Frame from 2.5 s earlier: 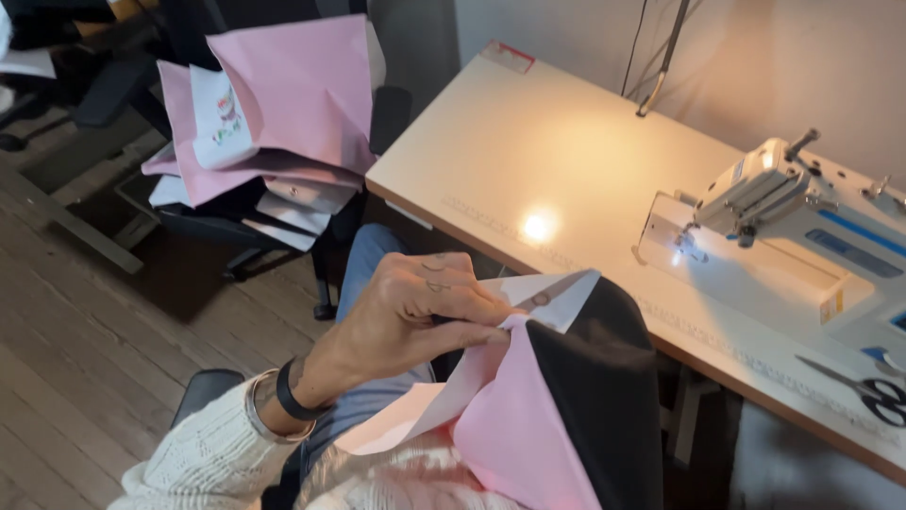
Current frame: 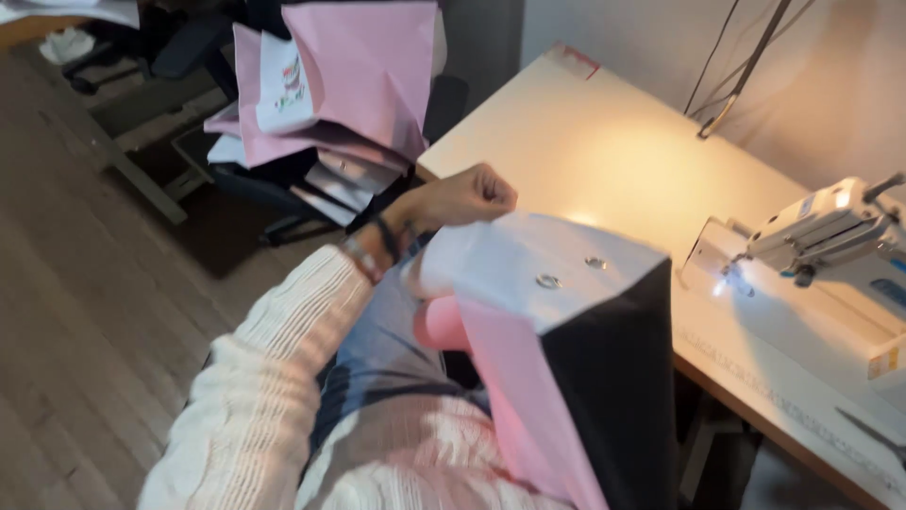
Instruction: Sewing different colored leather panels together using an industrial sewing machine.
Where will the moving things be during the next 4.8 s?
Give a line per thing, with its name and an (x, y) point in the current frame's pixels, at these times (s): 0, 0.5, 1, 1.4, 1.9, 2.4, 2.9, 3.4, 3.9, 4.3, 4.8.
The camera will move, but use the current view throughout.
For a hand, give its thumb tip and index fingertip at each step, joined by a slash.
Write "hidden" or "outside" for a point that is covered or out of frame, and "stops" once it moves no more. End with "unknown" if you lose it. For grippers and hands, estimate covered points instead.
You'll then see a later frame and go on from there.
pink, white and black leather bag panels: (552, 347) (692, 310) (679, 222) (599, 124) (509, 297) (495, 318) (505, 319) (499, 334) (489, 315) (506, 304) (526, 293)
left hand: (515, 206)/(496, 211) (456, 153)/(497, 180) (522, 85)/(516, 63) outside (497, 276)/(497, 236) (441, 287)/(422, 299) (434, 297)/(440, 293) (450, 346)/(433, 341) (455, 323)/(451, 328) (462, 338)/(463, 333) (460, 356)/(468, 346)

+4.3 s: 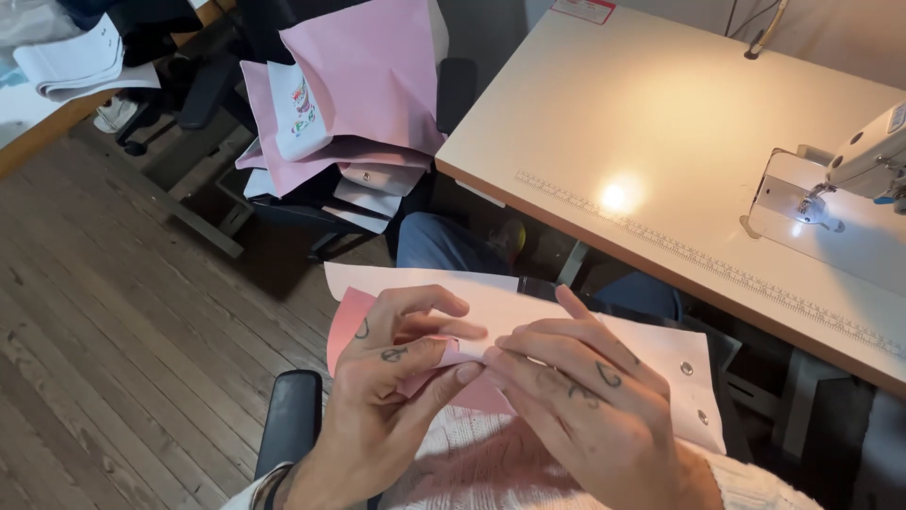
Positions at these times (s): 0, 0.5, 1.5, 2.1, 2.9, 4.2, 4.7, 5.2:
pink, white and black leather bag panels: (517, 329) (534, 314) (521, 320) (557, 311) (529, 319) (527, 313) (538, 309) (540, 323)
left hand: (476, 372)/(477, 368) (476, 393)/(482, 381) (463, 378)/(466, 359) (453, 370)/(452, 354) (435, 316)/(406, 315) (476, 378)/(482, 372) (477, 392)/(489, 376) (490, 390)/(498, 371)
right hand: (501, 385)/(494, 360) (497, 391)/(495, 364) (488, 384)/(481, 361) (554, 371)/(555, 339) (536, 340)/(547, 316) (508, 389)/(492, 360) (509, 406)/(488, 353) (518, 396)/(501, 352)

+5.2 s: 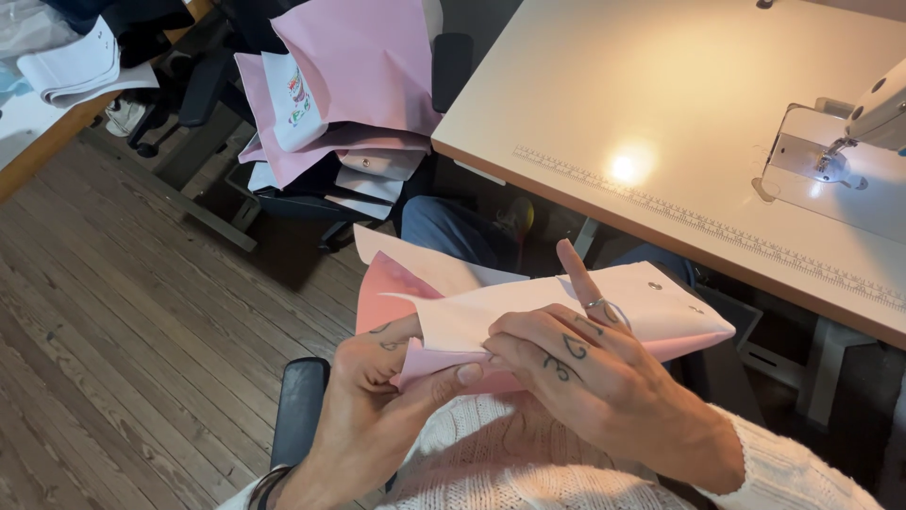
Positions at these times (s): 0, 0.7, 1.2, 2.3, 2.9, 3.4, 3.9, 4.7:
left hand: (476, 376)/(484, 357) (460, 365)/(472, 355) (464, 380)/(472, 373) (471, 372)/(471, 348) (475, 391)/(478, 370) (477, 398)/(482, 382) (468, 385)/(472, 395) (467, 383)/(471, 383)
right hand: (506, 380)/(484, 337) (509, 372)/(480, 327) (502, 385)/(478, 343) (511, 369)/(495, 344) (505, 386)/(485, 355) (507, 396)/(477, 358) (505, 393)/(486, 355) (501, 397)/(478, 362)

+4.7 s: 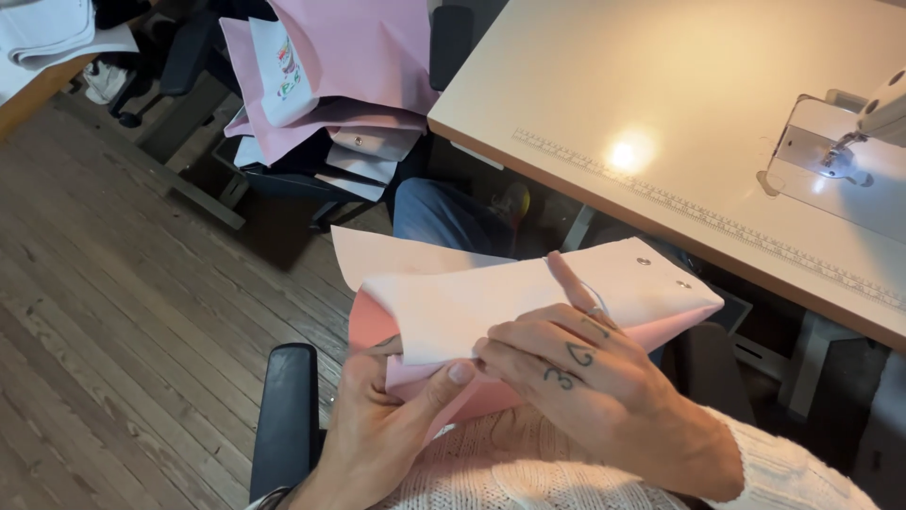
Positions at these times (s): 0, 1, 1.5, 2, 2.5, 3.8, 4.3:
pink, white and black leather bag panels: (517, 300) (478, 294) (483, 310) (479, 308) (458, 313) (458, 324) (469, 308)
left hand: (466, 374)/(469, 373) (431, 459)/(457, 353) (456, 386)/(457, 347) (460, 397)/(466, 383) (414, 383)/(411, 355) (406, 471)/(397, 419) (407, 405)/(419, 366)
right hand: (501, 391)/(479, 354) (476, 345)/(471, 328) (505, 363)/(485, 334) (486, 389)/(469, 366) (475, 377)/(458, 359) (473, 395)/(456, 374) (482, 403)/(465, 358)

